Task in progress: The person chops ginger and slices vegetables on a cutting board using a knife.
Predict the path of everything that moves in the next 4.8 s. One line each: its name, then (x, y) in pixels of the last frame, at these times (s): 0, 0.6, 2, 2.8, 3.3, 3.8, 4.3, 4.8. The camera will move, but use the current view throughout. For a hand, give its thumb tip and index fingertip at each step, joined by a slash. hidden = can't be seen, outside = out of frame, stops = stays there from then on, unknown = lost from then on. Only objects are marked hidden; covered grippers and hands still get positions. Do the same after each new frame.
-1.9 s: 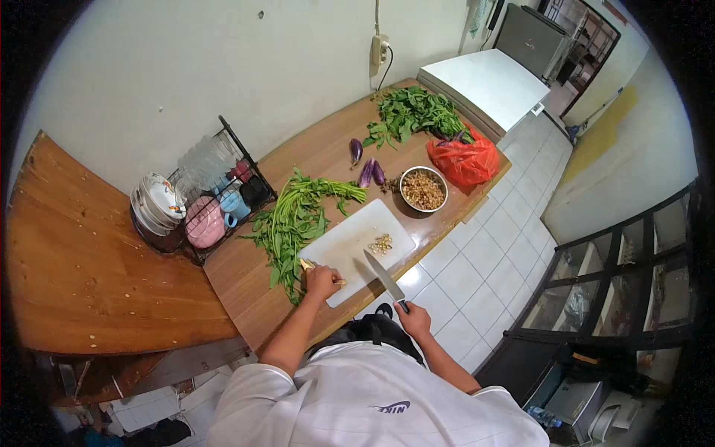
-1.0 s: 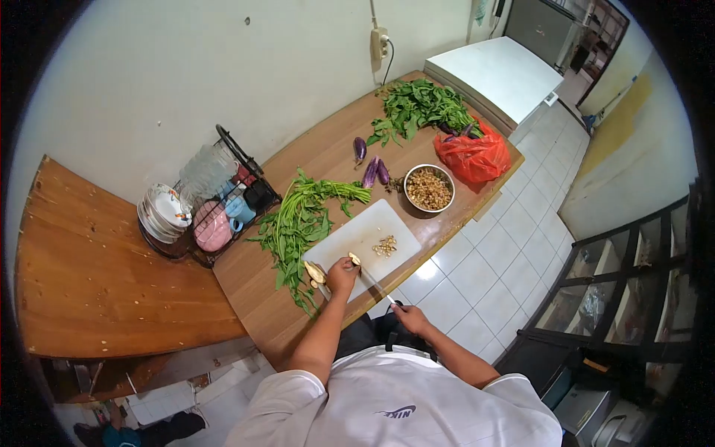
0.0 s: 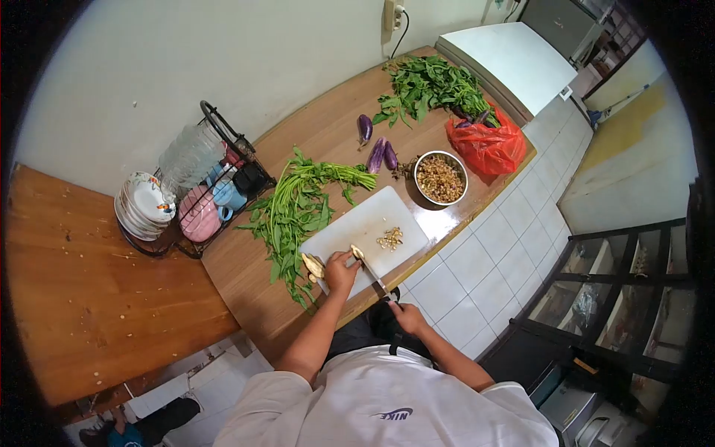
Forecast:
kitchen knife with black handle: (379, 283) (376, 284) (377, 281) (379, 288) (377, 281) (379, 283) (377, 275) (399, 292)
pale eggplant slice: (356, 253) (357, 252) (362, 257) (364, 260) (364, 261) (368, 264) (364, 252) (361, 252)
right hand: (390, 301)/(396, 311) (387, 296)/(393, 307) (385, 293)/(392, 306) (394, 305)/(400, 318) (387, 296)/(394, 307) (393, 297)/(396, 308) (385, 291)/(399, 291) (408, 318)/(423, 317)

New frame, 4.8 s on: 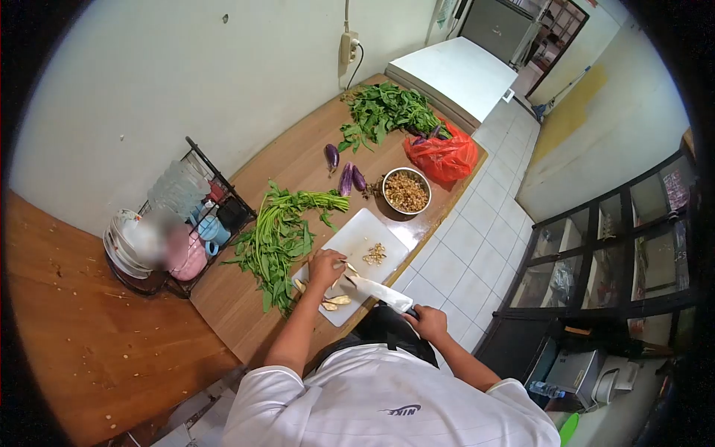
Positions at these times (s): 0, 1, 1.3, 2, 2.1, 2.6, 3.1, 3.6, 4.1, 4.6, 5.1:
kitchen knife with black handle: (389, 296) (392, 279) (370, 291) (371, 282) (370, 291) (369, 290) (370, 284) (367, 286) (366, 297) (363, 292) (365, 289)
pale eggplant slice: (347, 267) (354, 274) (346, 270) (345, 270) (345, 270) (344, 271) (342, 273) (340, 275) stops
left hand: (345, 266)/(344, 262) (356, 278)/(357, 273) (351, 271)/(349, 267) (349, 270)/(347, 268) (349, 270)/(347, 269) (349, 271)/(346, 269) (348, 273)/(345, 272) (346, 275)/(344, 273) (345, 276)/(343, 274) stops
right hand: (403, 317)/(415, 315) (399, 296)/(402, 307) (383, 303)/(388, 320) (382, 296)/(386, 307) (381, 303)/(386, 313) (381, 303)/(386, 316) (380, 298)/(385, 310) (378, 299)/(382, 311) (377, 307)/(381, 317) (376, 305)/(382, 316) (376, 303)/(382, 311)

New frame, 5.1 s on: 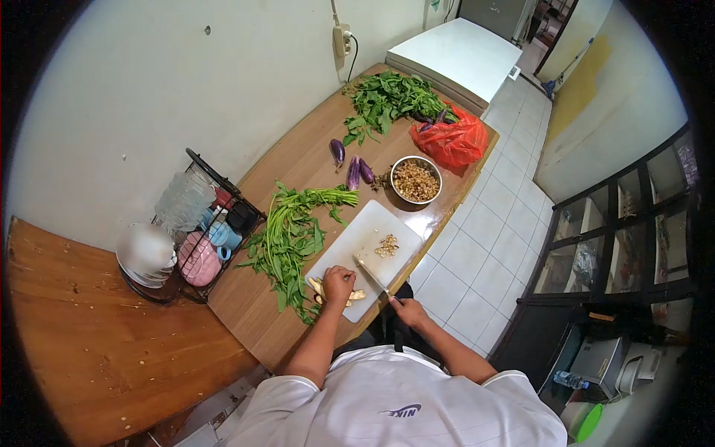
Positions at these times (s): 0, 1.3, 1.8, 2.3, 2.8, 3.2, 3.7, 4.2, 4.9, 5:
kitchen knife with black handle: (379, 284) (380, 287) (379, 286) (377, 291) (396, 286) (399, 291) (396, 270) (409, 273) (413, 251) (410, 253)
left hand: (355, 275)/(352, 273) (358, 269)/(356, 268) (357, 269)/(354, 269) (355, 279)/(348, 262) (372, 266)/(348, 247) (377, 240)/(364, 235) (363, 290)/(360, 281) (363, 295)/(363, 290) stops
right hand: (390, 298)/(397, 306) (393, 300)/(401, 311) (391, 300)/(399, 309) (391, 306)/(400, 316) (402, 303)/(413, 308) (410, 312)/(419, 318) (405, 286)/(409, 298) (419, 290)/(422, 301) (424, 269)/(431, 280) (423, 268)/(430, 280)

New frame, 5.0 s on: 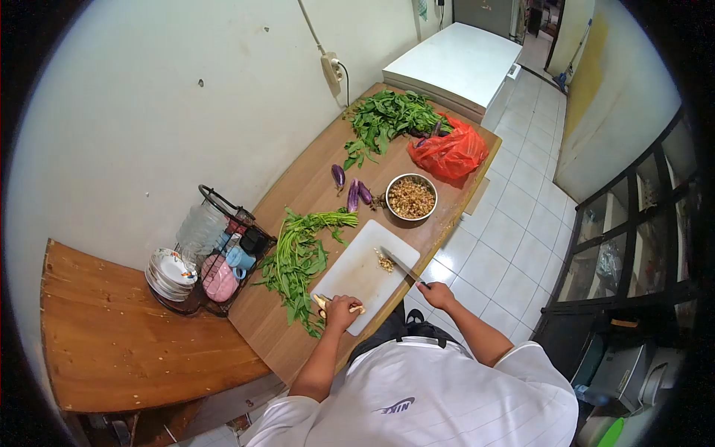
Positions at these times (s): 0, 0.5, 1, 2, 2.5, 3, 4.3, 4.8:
kitchen knife with black handle: (406, 269) (402, 269) (397, 278) (392, 300) (389, 292) stops
pale eggplant slice: (356, 308) (355, 309) (355, 310) (366, 289) (366, 288) (365, 288) (363, 291) (363, 293)
left hand: (359, 311)/(359, 305) (360, 311)/(359, 304) (350, 310)/(349, 305) (369, 289)/(366, 287) (369, 289)/(367, 286) (368, 290)/(364, 290) stops
right hand: (417, 283)/(427, 295) (415, 285)/(425, 295) (410, 296)/(419, 306) (406, 310)/(415, 319) (403, 306)/(412, 317) stops

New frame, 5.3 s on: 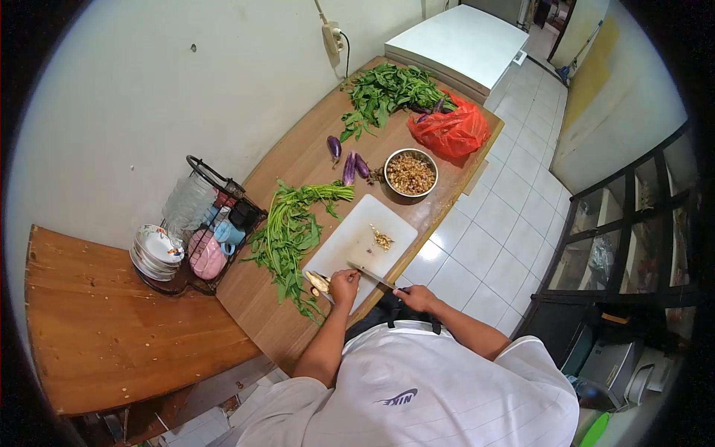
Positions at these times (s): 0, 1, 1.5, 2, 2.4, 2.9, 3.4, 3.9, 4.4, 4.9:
pale eggplant slice: (354, 275) (354, 275) (353, 276) (353, 276) (352, 275) (351, 275) (352, 277) (357, 259) (353, 268) (352, 271)
left hand: (360, 274)/(356, 272) (359, 274)/(355, 273) (359, 274)/(355, 272) (359, 275)/(356, 273) (359, 276)/(355, 275) (359, 274)/(355, 273) (358, 276)/(354, 276) (362, 261)/(358, 258) (358, 269)/(355, 268) (356, 271)/(354, 271)

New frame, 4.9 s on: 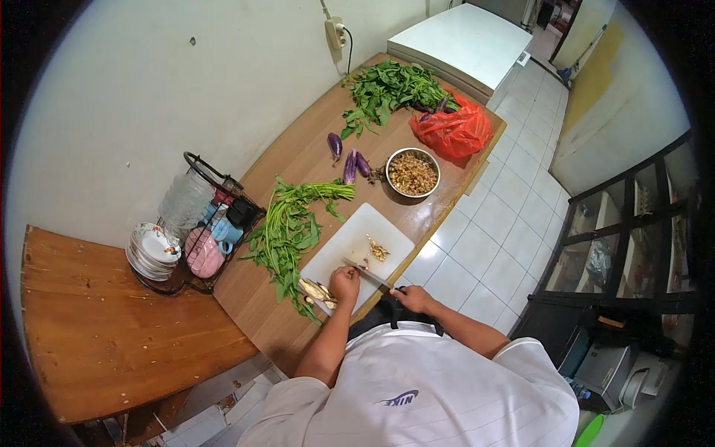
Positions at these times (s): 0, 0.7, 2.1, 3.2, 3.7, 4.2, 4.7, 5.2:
kitchen knife with black handle: (374, 278) (374, 280) (379, 286) (397, 281) (390, 279) (387, 289) (370, 296) (371, 295)
pale eggplant slice: hidden hidden (347, 300) (347, 300) (343, 300) (345, 302) (349, 274) (348, 271)
left hand: (356, 271)/(354, 271) (355, 272)/(353, 272) (344, 271)/(343, 266) (366, 249)/(357, 244) (347, 305)/(346, 295) (347, 306)/(344, 301) (350, 282)/(343, 269) (350, 281)/(344, 273)
right hand: (390, 291)/(401, 301) (389, 292)/(401, 300) (396, 297)/(406, 308) (411, 301)/(420, 305) (402, 302)/(410, 308) (395, 313)/(403, 319) (381, 308)/(389, 325) (380, 311)/(389, 322)

